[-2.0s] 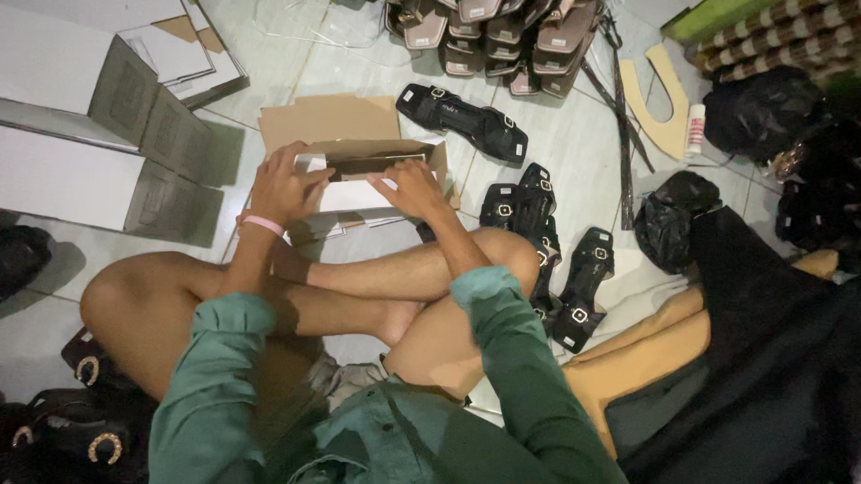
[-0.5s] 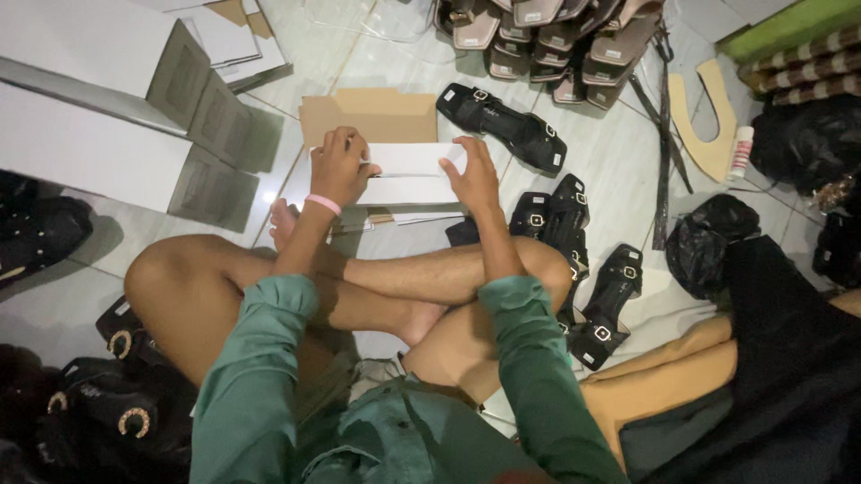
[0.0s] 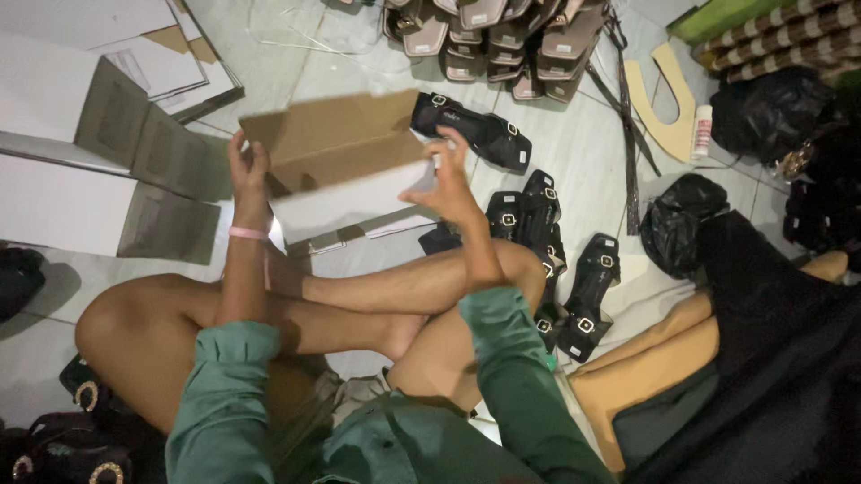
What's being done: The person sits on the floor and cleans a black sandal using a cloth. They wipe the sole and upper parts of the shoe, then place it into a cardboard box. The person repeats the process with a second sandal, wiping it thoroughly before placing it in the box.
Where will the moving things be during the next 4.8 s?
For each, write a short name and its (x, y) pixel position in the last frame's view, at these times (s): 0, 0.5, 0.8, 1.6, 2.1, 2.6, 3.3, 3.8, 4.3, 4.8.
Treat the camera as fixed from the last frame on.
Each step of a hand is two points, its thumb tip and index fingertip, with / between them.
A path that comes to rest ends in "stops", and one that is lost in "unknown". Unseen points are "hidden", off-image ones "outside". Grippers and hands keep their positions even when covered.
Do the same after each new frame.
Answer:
white and brown cardboard shoe box: (347, 168) (358, 185) (374, 225) stops
black buckled sandal: (476, 130) (476, 130) (473, 146) (490, 101) (434, 112) (356, 184) (349, 179) (344, 196) (331, 311) (396, 359)
left hand: (261, 149)/(256, 134) (282, 154)/(260, 143) (241, 166)/(223, 155) (286, 322)/(240, 273) (293, 351)/(190, 282) (345, 206)/(278, 127) (328, 212)/(262, 125) (361, 236)/(262, 141) (308, 292)/(331, 274) (389, 340)/(385, 326)
right hand: (408, 196)/(418, 155) (517, 147)/(537, 161) (532, 155)/(515, 160) (527, 169)/(511, 160) (493, 159)/(484, 150) (448, 178)/(435, 175) (450, 181)/(438, 179) (436, 191)/(425, 191) (416, 375)/(411, 388) (497, 396)/(517, 373)

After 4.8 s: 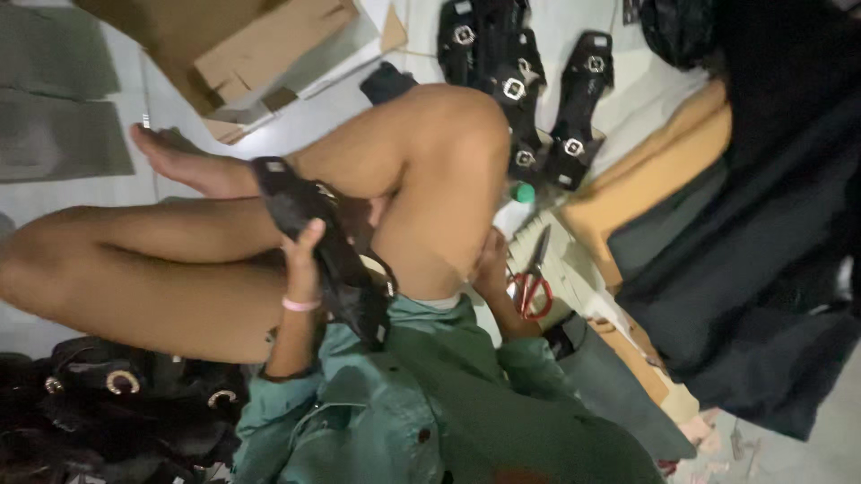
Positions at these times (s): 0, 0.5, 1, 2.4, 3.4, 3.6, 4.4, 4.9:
black buckled sandal: (327, 253) (301, 268) (296, 261) (389, 233) (387, 241) (383, 240) (381, 246) (386, 239)
dark gray cloth: (492, 239) (492, 239) (492, 239) (519, 249) (500, 227) (503, 230) (557, 259) (657, 186)
clear bottle with green cap: (514, 210) (514, 210) (514, 210) (514, 210) (522, 224) (529, 231) (647, 256) (609, 152)
left hand: (320, 225)/(315, 205) (291, 242)/(294, 221) (282, 245)/(289, 218) (415, 247)/(374, 173) (415, 245)/(374, 177) (409, 245)/(369, 171) (403, 230)/(378, 160) (395, 216)/(384, 160)
right hand: (465, 250)/(483, 225) (485, 343)/(496, 317) (502, 253)/(503, 247) (519, 265)/(535, 251) (503, 216)/(516, 213) (507, 225)/(522, 221) (646, 248)/(633, 235) (636, 167)/(658, 178)

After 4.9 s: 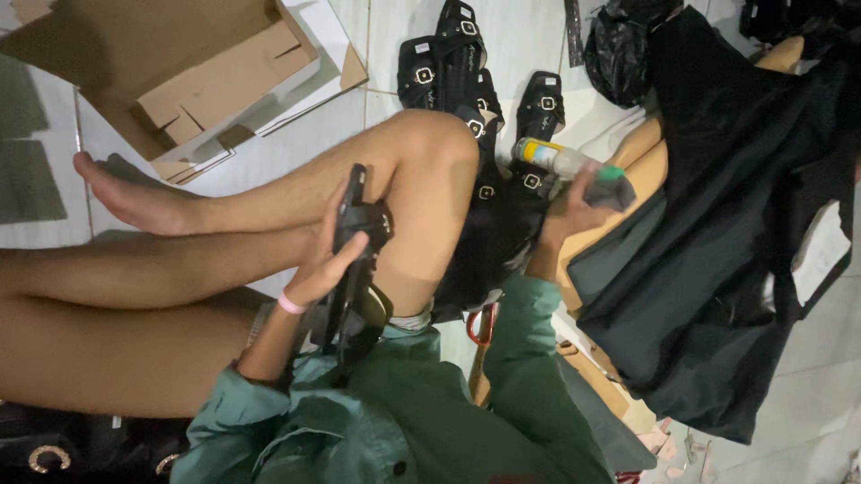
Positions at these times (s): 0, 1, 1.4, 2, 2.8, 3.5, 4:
dark gray cloth: (608, 196) (435, 240) (438, 219) (433, 221) (421, 235) (426, 217) (428, 211)
clear bottle with green cap: (562, 160) (513, 142) stops
left hand: (365, 239)/(347, 182) (401, 263)/(386, 196) (396, 261)/(383, 196) stops
right hand: (588, 168)/(609, 177) (440, 258)/(439, 238) (443, 238)/(434, 221) (438, 237)/(433, 222) (438, 248)/(426, 230) (436, 240)/(431, 231) (435, 235)/(440, 232)

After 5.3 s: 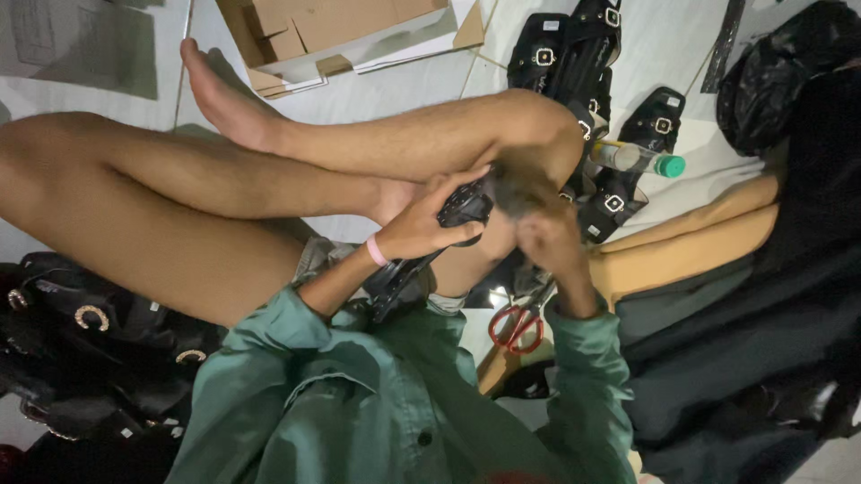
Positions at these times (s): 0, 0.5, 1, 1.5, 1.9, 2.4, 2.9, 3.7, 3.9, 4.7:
dark gray cloth: (518, 192) (505, 201) (506, 204) (511, 193) (510, 194) (510, 196) (652, 211) (662, 186) (660, 187) (675, 182)
right hand: (517, 224)/(516, 221) (514, 225)/(507, 218) (514, 219)/(512, 223) (509, 217)/(508, 209) (515, 221)/(507, 198) (505, 218)/(503, 206) (619, 214)/(645, 206) (633, 162)/(661, 164) (637, 157)/(666, 163) (662, 155)/(674, 161)

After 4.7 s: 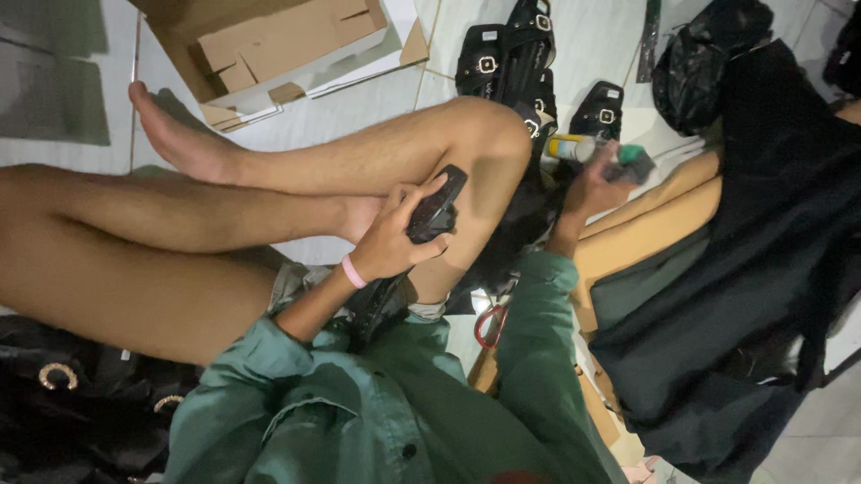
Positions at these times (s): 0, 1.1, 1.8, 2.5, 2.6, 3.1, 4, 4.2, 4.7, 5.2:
dark gray cloth: (628, 169) (658, 115) (484, 215) (467, 217) (482, 202) (476, 201) (473, 204) (470, 211) (467, 217) (476, 200)
clear bottle with green cap: (589, 149) (616, 96) (605, 91) stops
right hand: (612, 145)/(625, 149) (646, 88)/(674, 102) (486, 234)/(486, 221) (476, 232)/(466, 219) (480, 227)/(478, 220) (475, 226)/(481, 221) (475, 225)/(473, 214) (474, 228)/(471, 221) (470, 229)/(464, 216) (479, 222)/(473, 205)

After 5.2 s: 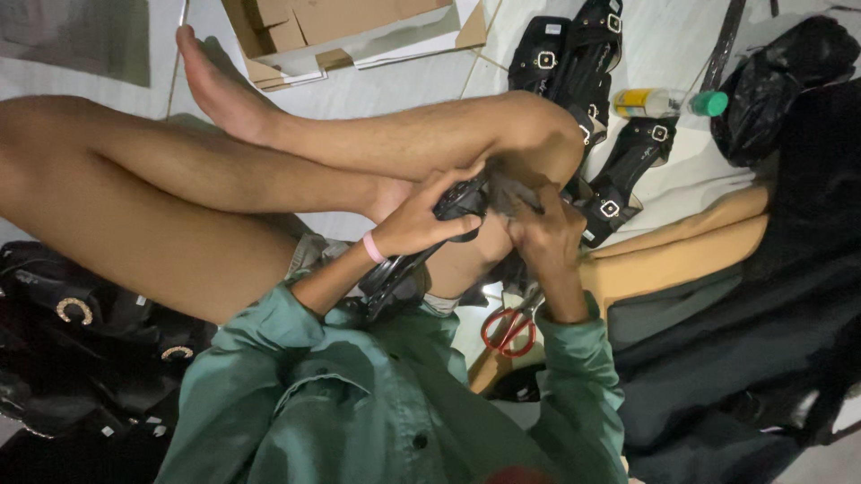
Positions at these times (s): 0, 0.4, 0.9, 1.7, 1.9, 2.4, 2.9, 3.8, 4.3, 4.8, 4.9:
dark gray cloth: (511, 195) (498, 199) (496, 198) (488, 204) (496, 191) (494, 196) (492, 187) (491, 202) (502, 200) (712, 166) (715, 154)
right hand: (510, 218)/(508, 200) (503, 222)/(493, 197) (501, 208)/(496, 199) (492, 210)/(501, 210) (502, 211)/(499, 203) (504, 212)/(493, 196) (499, 210)/(490, 185) (499, 213)/(492, 197) (501, 207)/(493, 193) (680, 162)/(701, 156) (684, 146)/(713, 145)

